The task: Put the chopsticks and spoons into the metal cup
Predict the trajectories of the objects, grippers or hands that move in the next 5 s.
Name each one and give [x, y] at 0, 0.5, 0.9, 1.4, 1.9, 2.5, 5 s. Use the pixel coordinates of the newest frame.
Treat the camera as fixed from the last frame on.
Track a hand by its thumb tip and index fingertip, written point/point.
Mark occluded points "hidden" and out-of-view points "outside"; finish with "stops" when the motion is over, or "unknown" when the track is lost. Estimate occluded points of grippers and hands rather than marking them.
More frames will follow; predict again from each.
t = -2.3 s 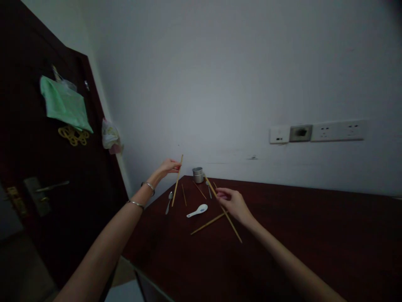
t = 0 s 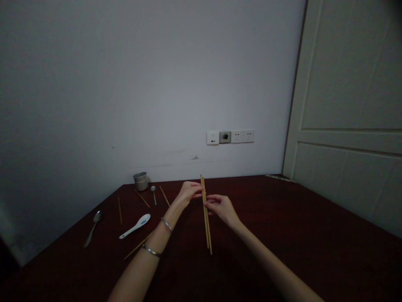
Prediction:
light wooden chopstick: [205, 211] [199, 213] [197, 223] [194, 233] [194, 233] [193, 230] [193, 230]
light wooden chopstick: [207, 216] [202, 217] [198, 227] [196, 236] [196, 238] [195, 239] [194, 226]
left hand: [206, 188]/[204, 188] [199, 191]/[198, 190] [196, 200]/[194, 201] [190, 206]/[187, 209] [193, 212]/[191, 217] [193, 213]/[192, 216] unknown
right hand: [205, 203]/[205, 199] [198, 208]/[200, 206] [196, 217]/[198, 211] [194, 226]/[192, 219] [195, 226]/[192, 222] [192, 224]/[192, 221] [179, 210]/[174, 211]

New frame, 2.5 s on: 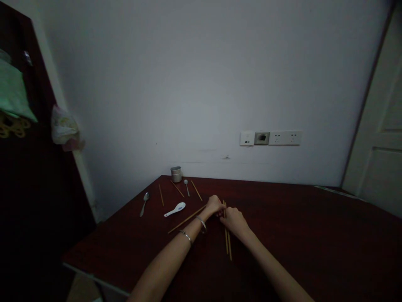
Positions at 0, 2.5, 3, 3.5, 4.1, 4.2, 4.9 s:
light wooden chopstick: [188, 219] [188, 219] [192, 185] [192, 186] [195, 185] [196, 185] [202, 158]
light wooden chopstick: [197, 190] [197, 190] [197, 190] [197, 190] [198, 193] [199, 193] [201, 176]
right hand: [224, 218]/[224, 215] [211, 203]/[206, 203] [210, 203]/[207, 204] [209, 204]/[207, 204] [210, 203]/[207, 204] [210, 203]/[207, 204] [215, 189]/[215, 192]

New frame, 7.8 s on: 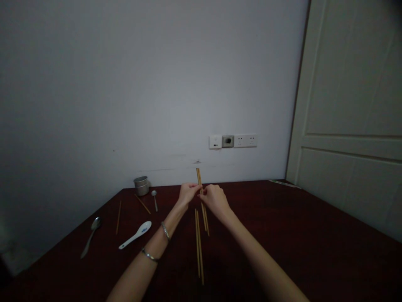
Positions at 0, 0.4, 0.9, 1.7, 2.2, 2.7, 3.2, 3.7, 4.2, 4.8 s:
light wooden chopstick: [204, 202] [206, 210] [211, 239] [210, 248] stops
light wooden chopstick: [202, 200] [203, 208] [208, 236] [207, 245] stops
left hand: [202, 186]/[202, 190] [205, 192]/[204, 197] [194, 194]/[193, 202] [190, 200]/[191, 205] [188, 200]/[190, 207] [187, 201]/[190, 207] [187, 197]/[190, 203] [160, 173]/[162, 177] unknown
right hand: [201, 195]/[205, 194] [203, 200]/[206, 198] [206, 229]/[209, 219] [206, 236]/[207, 227] [205, 227]/[206, 219] [205, 230]/[204, 223] [204, 220]/[206, 217] [180, 197]/[180, 196] [148, 200]/[147, 199] [142, 206]/[141, 204]

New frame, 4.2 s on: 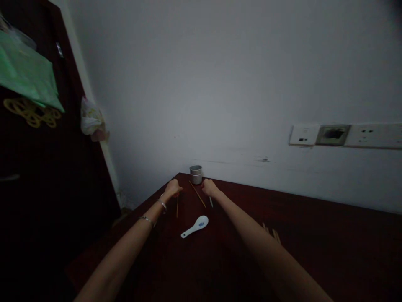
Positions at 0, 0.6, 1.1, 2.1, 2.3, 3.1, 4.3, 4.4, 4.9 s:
brown wooden chopstick: [177, 203] [178, 199] [180, 196] [298, 209] [315, 216] [322, 235] [321, 253] [320, 253] [325, 275]
brown wooden chopstick: [198, 195] [194, 190] [199, 191] [330, 225] [361, 245] [352, 250] [330, 261] [330, 262] [334, 282]
right hand: [204, 189]/[203, 188] [197, 193]/[196, 191] [200, 191]/[199, 190] [285, 203]/[279, 201] [301, 213]/[293, 211] [301, 222]/[294, 220] [293, 230]/[297, 231] [294, 230]/[297, 232] [307, 250]/[308, 248]

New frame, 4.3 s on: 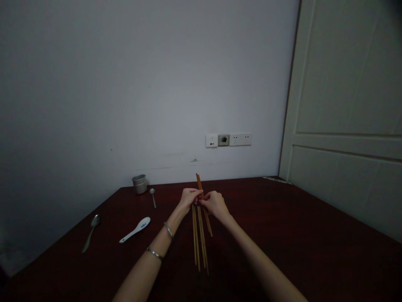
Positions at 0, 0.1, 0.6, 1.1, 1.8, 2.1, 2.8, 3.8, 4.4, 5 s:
brown wooden chopstick: [203, 205] [203, 206] [207, 217] [210, 238] [209, 239] [209, 239] [208, 242] [205, 246] stops
brown wooden chopstick: [205, 206] [205, 207] [210, 218] [212, 239] [212, 242] [212, 241] [211, 244] [209, 249] stops
left hand: [203, 191]/[201, 196] [203, 191]/[201, 197] [203, 196]/[202, 202] [193, 197]/[193, 202] [192, 199]/[192, 203] [191, 199]/[192, 204] [190, 201]/[191, 205] [190, 201]/[191, 206] [178, 173]/[180, 178] [117, 200]/[117, 204]
right hand: [201, 201]/[204, 202] [201, 201]/[204, 202] [208, 210]/[210, 209] [210, 230]/[210, 223] [209, 224]/[210, 219] [210, 224]/[209, 218] [209, 226]/[208, 221] [208, 218]/[209, 215] [188, 202]/[189, 202] [159, 198]/[159, 199]

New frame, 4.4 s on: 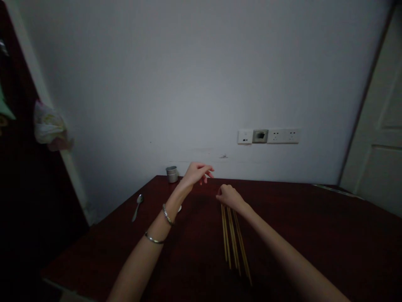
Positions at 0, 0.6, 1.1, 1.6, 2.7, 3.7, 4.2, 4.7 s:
small round metal spoon: [183, 187] [183, 187] [183, 187] [183, 186] [211, 197] [257, 199] [258, 208] [250, 223]
left hand: [211, 167]/[213, 171] [156, 184]/[156, 188] [165, 191]/[164, 196] [170, 191]/[170, 199] [214, 197]/[214, 197] [255, 202]/[254, 200] [257, 210]/[258, 210] [217, 191]/[219, 196]
right hand: [219, 197]/[219, 196] [189, 189]/[189, 189] [181, 189]/[185, 187] [184, 189]/[186, 187] [221, 196]/[219, 198] [258, 189]/[257, 191] [254, 196]/[254, 197] [248, 213]/[249, 213]

